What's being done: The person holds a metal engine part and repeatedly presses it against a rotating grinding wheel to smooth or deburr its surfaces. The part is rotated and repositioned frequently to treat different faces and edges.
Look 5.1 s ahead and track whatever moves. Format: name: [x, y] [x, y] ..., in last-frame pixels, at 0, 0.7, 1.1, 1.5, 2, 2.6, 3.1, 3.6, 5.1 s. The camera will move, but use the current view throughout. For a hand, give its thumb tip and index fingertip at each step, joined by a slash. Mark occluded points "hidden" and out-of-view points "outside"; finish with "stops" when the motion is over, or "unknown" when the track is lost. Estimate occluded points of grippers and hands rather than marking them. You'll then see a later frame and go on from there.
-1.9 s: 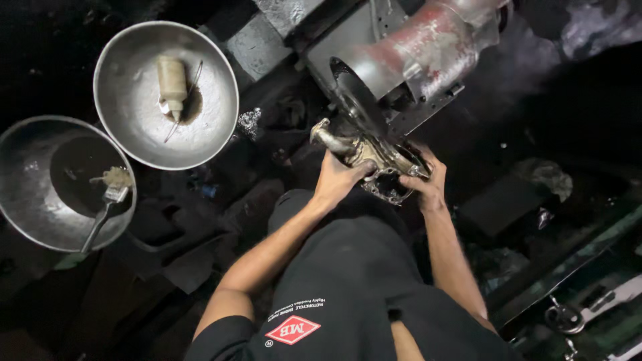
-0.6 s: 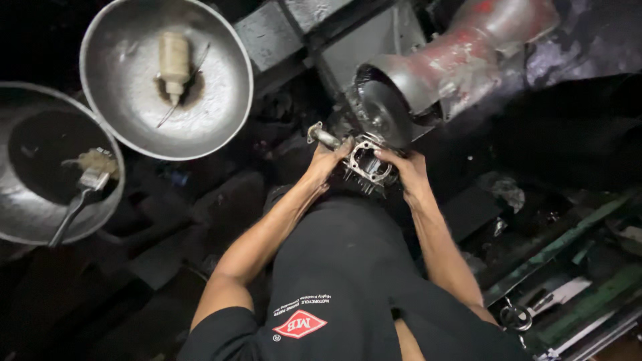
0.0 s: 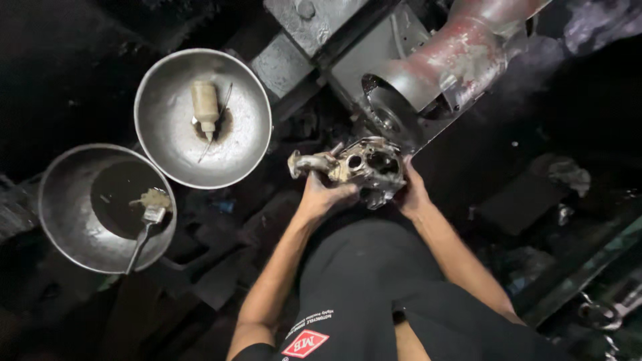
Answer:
metal engine cylinder head with pipe: [369, 170] [376, 171] [415, 195] [406, 178] [388, 168] [405, 185] [404, 187] [385, 163] [371, 157]
left hand: [354, 188]/[336, 155] [370, 181]/[349, 160] [389, 216]/[381, 184] [370, 168]/[383, 159] [357, 150]/[382, 153] [368, 173]/[386, 153] [374, 180]/[386, 186] [374, 162]/[366, 137] [362, 164]/[354, 149]
right hand: [409, 155]/[384, 152] [403, 159]/[383, 154] [489, 185]/[447, 167] [445, 168]/[427, 160] [420, 155]/[408, 155] [439, 191]/[430, 173] [419, 190]/[428, 165] [402, 172]/[402, 145] [392, 154]/[390, 146]

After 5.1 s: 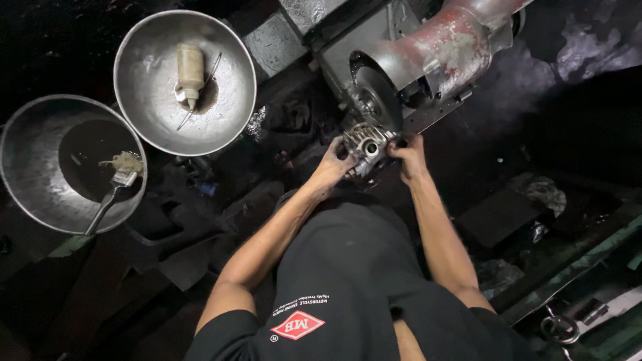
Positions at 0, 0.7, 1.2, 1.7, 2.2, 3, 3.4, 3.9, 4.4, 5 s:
metal engine cylinder head with pipe: [368, 151] [389, 182] [386, 165] [381, 167] [388, 171] [389, 168] [377, 162] [390, 176] [387, 178] [414, 202]
left hand: [359, 157]/[352, 141] [360, 201]/[388, 164] [377, 170]/[365, 154] [369, 152]/[371, 144] [380, 165]/[370, 149] [370, 173]/[362, 154] [366, 165]/[363, 148] [379, 158]/[383, 155] [374, 150]/[384, 161] [379, 152]/[398, 170]
right hand: [389, 150]/[388, 143] [387, 217]/[404, 173] [415, 163]/[417, 146] [405, 154]/[411, 138] [416, 168]/[429, 147] [403, 168]/[425, 146] [396, 155]/[417, 131] [411, 158]/[428, 147] [410, 157]/[422, 151] [461, 198]/[459, 193]

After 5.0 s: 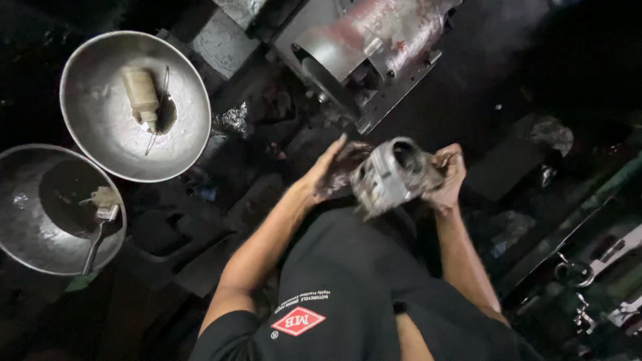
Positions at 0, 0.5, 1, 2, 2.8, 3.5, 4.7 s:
metal engine cylinder head with pipe: [395, 175] [310, 187] [367, 155] [356, 156] [317, 147] [332, 138] [367, 146]
left hand: [348, 133]/[374, 146] [280, 150]/[321, 153] [328, 142]/[339, 130] [320, 127]/[351, 128] [285, 149]/[298, 134] [318, 161]/[317, 161] [343, 160]/[330, 135]
right hand: [440, 163]/[439, 157] [337, 185]/[340, 141] [399, 170]/[390, 141] [373, 174]/[372, 144] [338, 162]/[343, 133] [342, 147]/[341, 102] [392, 167]/[395, 137]

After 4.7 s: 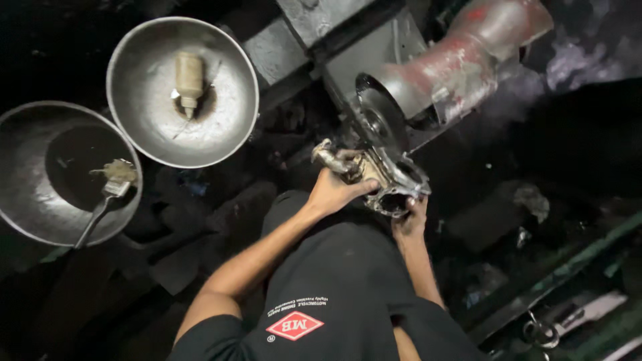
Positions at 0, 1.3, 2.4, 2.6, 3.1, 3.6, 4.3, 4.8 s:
metal engine cylinder head with pipe: [389, 180] [398, 188] [355, 160] [358, 161] [381, 181] [353, 171] [378, 177] [410, 213]
left hand: [370, 189]/[360, 162] [376, 175]/[374, 155] [334, 138]/[346, 140] [340, 141]/[347, 138] [356, 169]/[350, 153] [336, 185]/[319, 160] [362, 176]/[351, 163] [376, 185]/[382, 177]
right hand: [405, 205]/[412, 178] [414, 201]/[416, 180] [375, 157]/[372, 150] [381, 163]/[379, 154] [397, 191]/[396, 175] [379, 168]/[370, 156] [406, 169]/[387, 163] [449, 243]/[434, 197]

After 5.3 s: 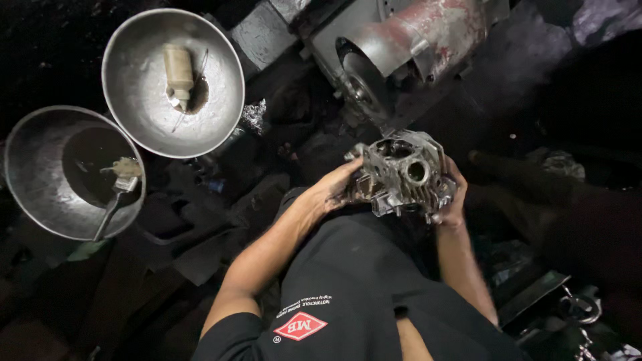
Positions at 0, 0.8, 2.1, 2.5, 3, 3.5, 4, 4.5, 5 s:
metal engine cylinder head with pipe: [403, 175] [374, 144] [366, 139] [378, 143] [405, 146] [426, 135] [429, 131] [422, 137] [421, 149]
left hand: [358, 157]/[374, 164] [368, 159]/[350, 121] [371, 138]/[336, 121] [381, 148]/[349, 127] [405, 136]/[396, 124] [405, 144]/[412, 132] [411, 143]/[414, 129] [397, 133]/[413, 129] [394, 132]/[422, 136]
right hand: [439, 218]/[435, 152] [395, 153]/[394, 133] [397, 134]/[393, 127] [405, 146]/[402, 135] [420, 138]/[423, 132] [419, 138]/[437, 117] [413, 137]/[441, 110] [410, 133]/[433, 112] [406, 129]/[435, 112]

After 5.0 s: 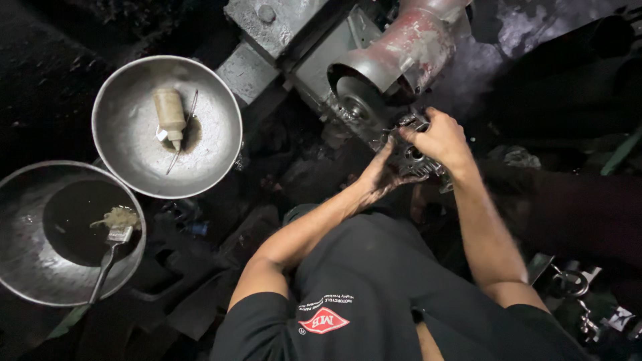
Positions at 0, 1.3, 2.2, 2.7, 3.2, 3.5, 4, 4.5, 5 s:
metal engine cylinder head with pipe: [416, 148] [366, 142] [380, 138] [382, 149] [393, 167] [411, 168] [422, 135] [407, 167] [418, 149]
left hand: [389, 137]/[413, 137] [373, 149]/[342, 134] [387, 143]/[363, 125] [391, 168]/[354, 126] [338, 157]/[322, 135] [350, 155]/[353, 146] [370, 139]/[376, 141] [350, 154]/[351, 147] [352, 142]/[347, 130]
right hand: [401, 132]/[422, 114] [383, 148]/[384, 140] [402, 143]/[398, 132] [431, 141]/[401, 141] [424, 147]/[400, 142] [447, 151]/[426, 145] [454, 110]/[452, 117] [439, 148]/[421, 142] [448, 121]/[425, 113]

